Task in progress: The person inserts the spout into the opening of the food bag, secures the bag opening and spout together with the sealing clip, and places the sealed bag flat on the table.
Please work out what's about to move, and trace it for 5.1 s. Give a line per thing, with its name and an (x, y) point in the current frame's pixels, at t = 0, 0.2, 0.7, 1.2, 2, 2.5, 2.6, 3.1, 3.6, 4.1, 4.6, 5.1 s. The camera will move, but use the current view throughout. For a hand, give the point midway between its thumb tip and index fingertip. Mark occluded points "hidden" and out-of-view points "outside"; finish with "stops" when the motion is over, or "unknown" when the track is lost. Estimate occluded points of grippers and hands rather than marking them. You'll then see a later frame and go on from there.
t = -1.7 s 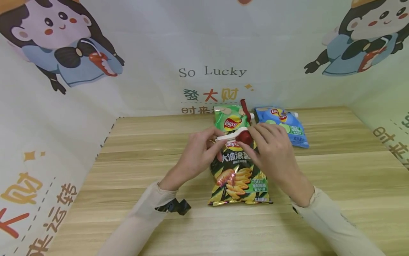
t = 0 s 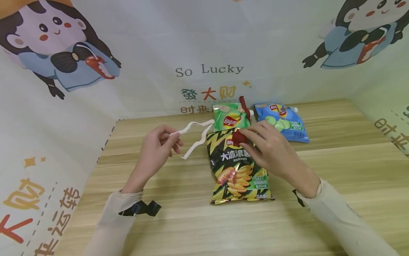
white sealing clip: (195, 134) (183, 133) (183, 151) (190, 154) (175, 161) stops
red capped spout: (240, 138) (240, 137) (240, 138) (240, 139) (250, 131) (252, 130) (252, 131) (254, 129) (258, 126) (263, 122) (262, 128) (260, 140)
left hand: (177, 133) (166, 132) (169, 146) (172, 157) (195, 135) (222, 130) (222, 131) (221, 129) (222, 126) (223, 126) (226, 130) (233, 148)
right hand: (233, 139) (233, 138) (233, 138) (234, 138) (243, 130) (244, 129) (244, 129) (245, 128) (250, 126) (257, 123) (258, 128) (256, 136)

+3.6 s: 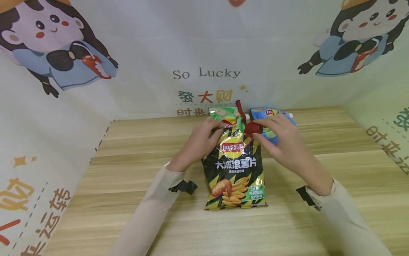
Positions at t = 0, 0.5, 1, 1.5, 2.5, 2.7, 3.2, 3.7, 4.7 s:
black and yellow chip bag: (234, 168) (233, 163) (231, 163) (233, 169) (232, 172) (234, 173) (234, 174) (235, 175) (204, 174)
red capped spout: (253, 130) (259, 126) (258, 132) (255, 144) (258, 152) (259, 151) (260, 153) (261, 152) (222, 144)
left hand: (218, 129) (219, 129) (222, 133) (229, 151) (238, 158) (243, 157) (246, 159) (244, 158) (208, 153)
right hand: (245, 130) (253, 126) (253, 132) (251, 140) (250, 151) (251, 150) (251, 152) (251, 150) (239, 151)

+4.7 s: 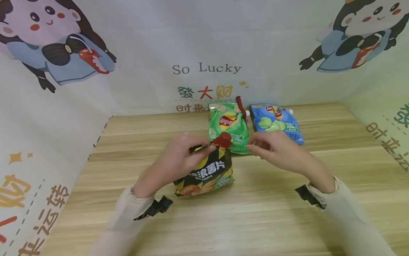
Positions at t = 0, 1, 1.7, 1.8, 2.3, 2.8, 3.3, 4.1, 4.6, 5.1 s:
black and yellow chip bag: (204, 171) (158, 147) (153, 148) (154, 148) (157, 149) (167, 151) (184, 155) (203, 165) stops
white sealing clip: (181, 153) (181, 153) (186, 169) (188, 173) (197, 175) (212, 175) (238, 150) (240, 168) (240, 168) (250, 180)
red capped spout: (223, 141) (164, 111) (161, 110) (162, 110) (167, 112) (178, 116) (201, 124) (225, 135) stops
left hand: (208, 150) (157, 123) (153, 123) (155, 124) (159, 125) (170, 129) (188, 135) (212, 143) stops
right hand: (239, 148) (190, 170) (191, 171) (195, 172) (203, 176) (211, 175) (229, 155) (233, 144) (232, 156) (222, 165)

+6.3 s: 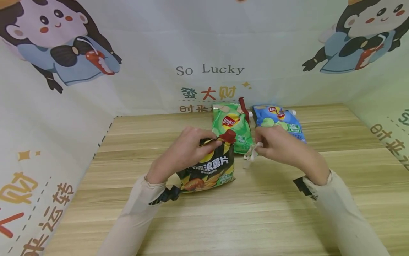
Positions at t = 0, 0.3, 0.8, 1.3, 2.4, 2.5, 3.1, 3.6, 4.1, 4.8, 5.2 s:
white sealing clip: (252, 156) (252, 159) (253, 162) (252, 138) (222, 132) (222, 132) (220, 135) (217, 139) (219, 141) (225, 140) (223, 142)
red capped spout: (229, 136) (229, 137) (229, 137) (226, 136) (220, 127) (220, 127) (228, 133) (227, 132) (229, 136) (233, 136) (233, 139)
left hand: (213, 146) (213, 146) (212, 146) (212, 145) (206, 136) (207, 136) (215, 139) (211, 141) (215, 143) (210, 140) (207, 139)
right hand: (248, 146) (246, 150) (253, 158) (256, 144) (232, 143) (231, 143) (228, 147) (225, 145) (225, 139) (226, 137) (225, 141)

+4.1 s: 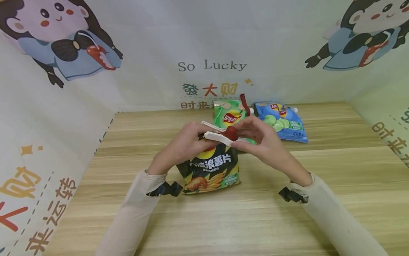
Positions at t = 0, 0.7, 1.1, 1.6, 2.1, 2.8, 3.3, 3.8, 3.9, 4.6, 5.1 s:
black and yellow chip bag: (210, 162) (212, 162) (210, 161) (211, 162) (210, 164) (211, 166) (215, 168) (217, 167) (217, 167) (217, 171) (220, 169)
red capped spout: (231, 133) (235, 133) (235, 136) (234, 138) (236, 139) (237, 142) (242, 147) stops
left hand: (217, 140) (212, 137) (209, 136) (216, 135) (216, 136) (216, 141) (221, 144) (223, 136) (223, 135) (223, 140) (222, 137)
right hand: (227, 136) (228, 134) (226, 138) (226, 138) (227, 138) (221, 146) (221, 146) (222, 141) stops

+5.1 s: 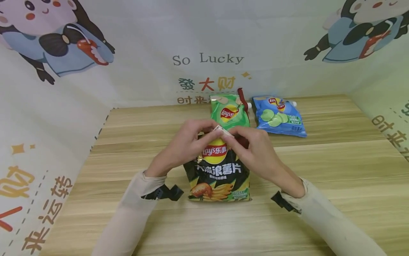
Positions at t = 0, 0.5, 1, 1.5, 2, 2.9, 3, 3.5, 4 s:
black and yellow chip bag: (217, 166) (216, 168) (218, 171) (218, 174) (212, 169) (205, 160) (202, 160) (182, 158) (170, 134)
white sealing clip: (225, 133) (228, 136) (229, 138) (226, 137) (227, 140) (223, 134) (223, 135) (202, 129) (183, 108)
red capped spout: (242, 142) (241, 142) (242, 143) (242, 144) (241, 142) (235, 135) (230, 133) (206, 125) (186, 104)
left hand: (218, 133) (215, 132) (220, 141) (215, 141) (209, 133) (190, 160) (187, 161) (165, 157) (154, 132)
right hand: (217, 137) (216, 136) (218, 140) (216, 141) (222, 148) (222, 136) (224, 141) (205, 173) (189, 152)

